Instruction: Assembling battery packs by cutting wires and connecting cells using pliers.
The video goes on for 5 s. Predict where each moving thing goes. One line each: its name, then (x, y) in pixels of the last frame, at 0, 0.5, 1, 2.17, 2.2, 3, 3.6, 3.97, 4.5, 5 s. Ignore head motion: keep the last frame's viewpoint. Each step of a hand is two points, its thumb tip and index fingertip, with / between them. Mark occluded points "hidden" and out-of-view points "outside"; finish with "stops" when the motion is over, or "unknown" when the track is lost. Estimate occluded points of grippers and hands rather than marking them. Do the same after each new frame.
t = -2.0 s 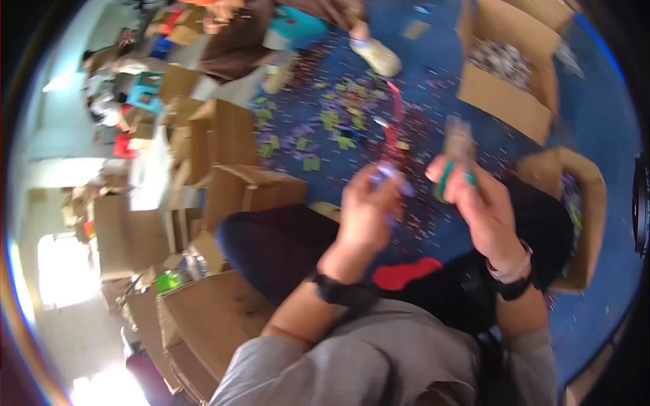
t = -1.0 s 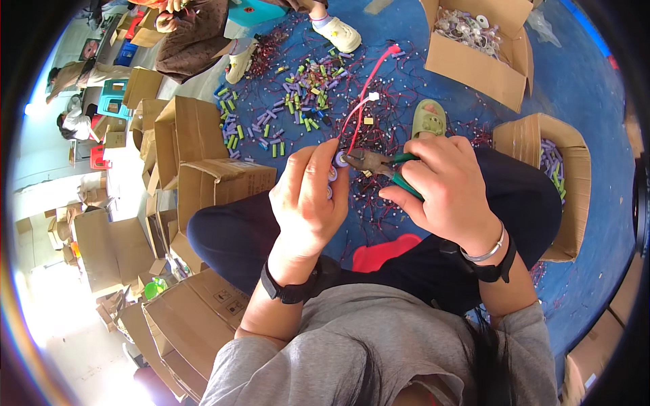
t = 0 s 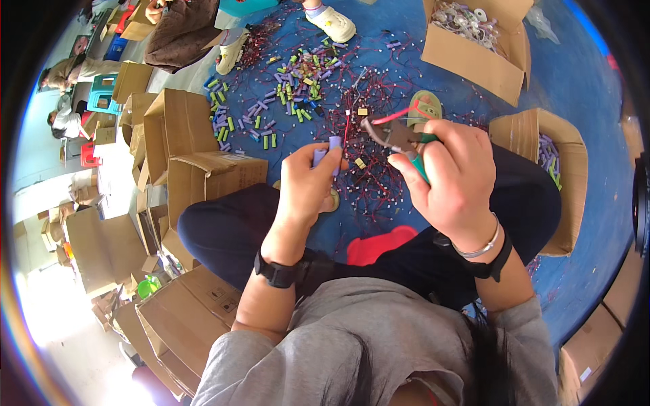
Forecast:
green-handled cutting pliers: (406, 142) (379, 168) (379, 174) (386, 172) (384, 179) (388, 162) (397, 158) (386, 170) (407, 179) (400, 162)
bunch of purple battery cells: (327, 157) (319, 163) (321, 168) (319, 176) (319, 175) (330, 177) (325, 166) (337, 172) (333, 163) (335, 158)
red wire with red connector: (396, 115) (342, 74) hidden hidden hidden hidden hidden hidden hidden hidden
red and black wire with white connector: (346, 130) (326, 114) (331, 120) (343, 114) (345, 114) (362, 116) (332, 109) (352, 111) (347, 109) (352, 105)
left hand: (335, 152)/(334, 151) (311, 139)/(315, 121) (317, 141)/(321, 130) (336, 169)/(319, 142) (334, 168)/(318, 142) (346, 172)/(333, 147) (339, 162)/(319, 131) (336, 171)/(335, 131) (351, 161)/(336, 130) (350, 155)/(337, 125)
right hand: (392, 165)/(420, 159) (385, 199)/(399, 181) (388, 207)/(401, 182) (389, 203)/(411, 181) (388, 205)/(410, 183) (394, 186)/(414, 173) (402, 182)/(416, 167) (392, 202)/(407, 182) (423, 197)/(431, 186) (414, 188)/(426, 175)

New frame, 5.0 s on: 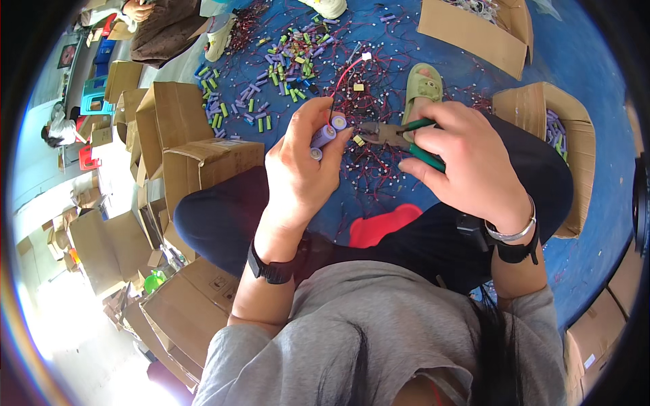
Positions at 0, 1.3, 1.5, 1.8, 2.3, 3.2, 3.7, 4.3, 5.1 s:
green-handled cutting pliers: (398, 137) (385, 152) (380, 149) (380, 150) (404, 124) (395, 105) (397, 115) (460, 73) (388, 127)
bunch of purple battery cells: (326, 135) (329, 150) (329, 146) (337, 153) (337, 150) (375, 178) (387, 190) (342, 146) (342, 160)
red and black wire with white connector: (342, 77) (386, 117) (381, 116) (390, 115) (363, 112) (375, 99) (369, 107) (400, 49) (371, 63)
left hand: (342, 131)/(327, 99) (339, 154)/(340, 107) (332, 151)/(337, 111) (341, 154)/(350, 120) (354, 149)/(354, 126) (381, 149)/(392, 154) (358, 148)/(404, 158) (300, 115)/(332, 123) (292, 117)/(336, 135)
right hand: (414, 165)/(427, 150) (394, 178)/(411, 163) (391, 172)/(409, 160) (387, 173)/(406, 159) (404, 170)/(423, 167) (378, 136)/(387, 144) (374, 147)/(379, 133) (428, 88)/(431, 93) (390, 156)/(408, 134)

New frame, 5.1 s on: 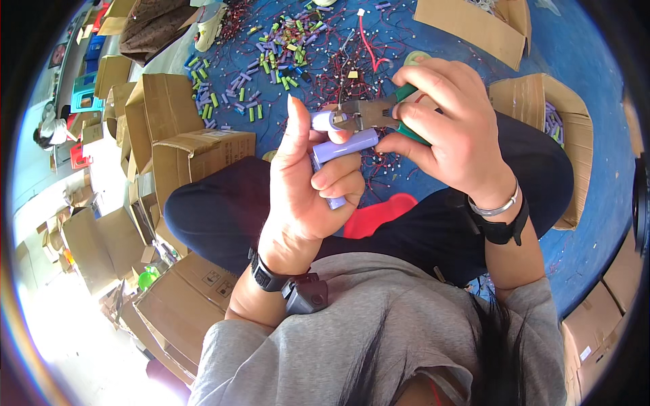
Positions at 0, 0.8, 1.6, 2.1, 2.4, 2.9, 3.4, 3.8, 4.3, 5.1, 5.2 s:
green-handled cutting pliers: (386, 113) (393, 132) (397, 113) (401, 124) (399, 123) (399, 107) (473, 77) (408, 122) (388, 115) (384, 124) (384, 124)
bunch of purple battery cells: (337, 147) (350, 160) (340, 152) (344, 164) (344, 159) (324, 125) (281, 129) (305, 137) (313, 126) (332, 123) (333, 122)
red and black wire with white connector: (368, 46) (374, 56) (405, 63) (403, 97) (410, 84) (442, 78) hidden hidden hidden hidden hidden
left hand: (283, 103)/(331, 120) (283, 110)/(321, 117) (279, 101)/(331, 131) (289, 106)/(339, 121) (294, 112)/(338, 109) (289, 102)/(319, 98) (240, 108)/(267, 113) (258, 121)/(282, 118) (331, 120)/(321, 104) (332, 128)/(328, 107) (332, 128)/(329, 107)
right hand: (388, 142)/(407, 119) (382, 154)/(402, 145) (393, 135)/(418, 119) (396, 148)/(424, 130) (398, 148)/(422, 128) (406, 123)/(417, 123) (443, 97)/(451, 105) (413, 149)/(422, 138) (394, 146)/(409, 126) (398, 144)/(408, 136) (399, 144)/(408, 136)

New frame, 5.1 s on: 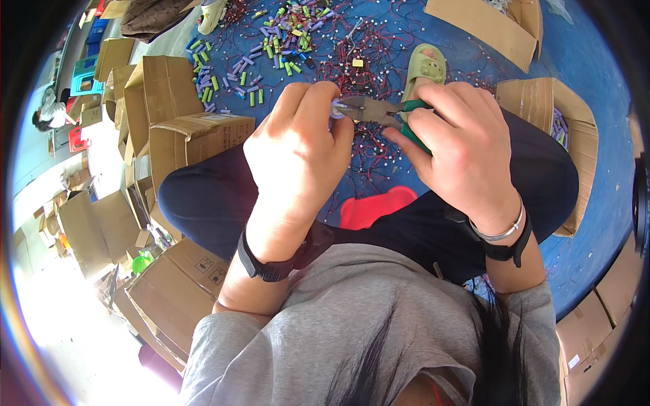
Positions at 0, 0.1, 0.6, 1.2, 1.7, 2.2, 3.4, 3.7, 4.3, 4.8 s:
green-handled cutting pliers: (391, 114) (391, 114) (394, 111) (399, 114) (403, 106) (392, 110) (394, 114) (394, 114) (404, 117) (421, 102)
bunch of purple battery cells: (336, 110) (337, 109) (339, 103) (337, 98) (330, 100) (339, 103) (335, 106) (342, 106) (344, 102) (309, 107)
left hand: (336, 115)/(333, 92) (336, 115)/(334, 92) (335, 111)/(335, 93) (335, 103)/(332, 90) (346, 103)/(331, 94) (339, 109)/(333, 89) (344, 114)/(334, 95) (343, 115)/(335, 94) (338, 110)/(334, 89) (297, 74)/(319, 78)
right hand: (404, 136)/(416, 128) (406, 136)/(416, 128) (418, 129)/(424, 127) (402, 140)/(432, 138) (401, 133)/(430, 128) (398, 143)/(418, 129) (394, 145)/(419, 131) (398, 143)/(420, 132) (397, 145)/(433, 144) (401, 132)/(438, 125)

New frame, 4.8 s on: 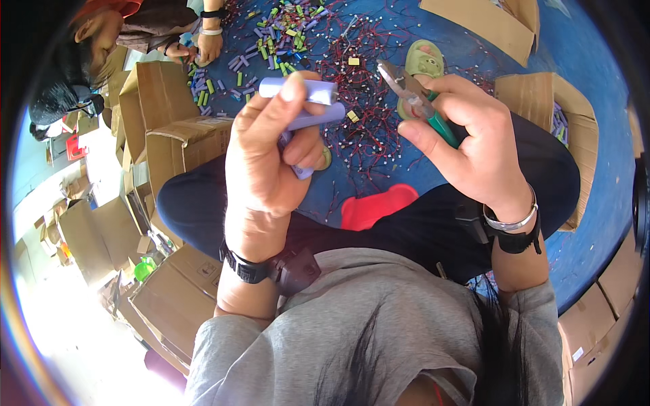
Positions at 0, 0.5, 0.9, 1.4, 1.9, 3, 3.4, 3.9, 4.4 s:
green-handled cutting pliers: (420, 104) (410, 111) (418, 109) (416, 105) (419, 107) (387, 159) (397, 146) (407, 131) (417, 119)
bunch of purple battery cells: (305, 114) (334, 126) (346, 133) (349, 129) (351, 133) (343, 124) (570, 128) hidden hidden
left hand: (291, 80)/(314, 83) (289, 80)/(326, 88) (294, 79)/(346, 98) (297, 71)/(344, 92) (290, 75)/(346, 100) (265, 75)/(301, 85) (593, 109)/(586, 121) (548, 76)/(531, 49) (324, 95)/(325, 95)
right hand: (401, 136)/(438, 128) (399, 147)/(433, 131) (412, 129)/(442, 124) (420, 122)/(446, 124) (424, 123)/(448, 120) (399, 181)/(415, 168) (357, 136)/(363, 134) (358, 134)/(358, 125) (426, 133)/(427, 125)

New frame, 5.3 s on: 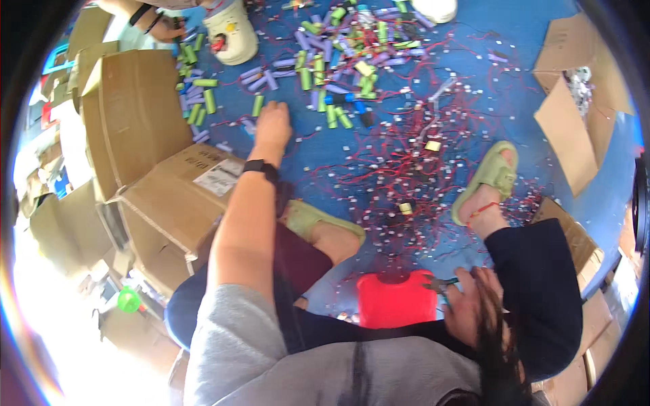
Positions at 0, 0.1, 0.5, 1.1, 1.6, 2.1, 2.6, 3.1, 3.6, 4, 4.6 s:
green-handled cutting pliers: (447, 287) (454, 288) (454, 297) (505, 360) (483, 386) (477, 405) outside outside (522, 374) (493, 396) (512, 396)
single purple battery cell: (263, 143) (262, 142) (255, 135) outside outside outside outside outside outside outside outside
left hand: (282, 122)/(284, 112) (289, 123)/(289, 114) (244, 123)/(246, 114) outside/(445, 396) outside/(472, 405) outside outside outside outside outside outside
right hand: (451, 304)/(452, 288) (456, 306)/(462, 288) (454, 313)/(458, 300) (486, 370)/(499, 363) (478, 384)/(491, 389) outside/(479, 403) outside outside (499, 384)/(512, 373) outside/(492, 392) (493, 400)/(515, 397)

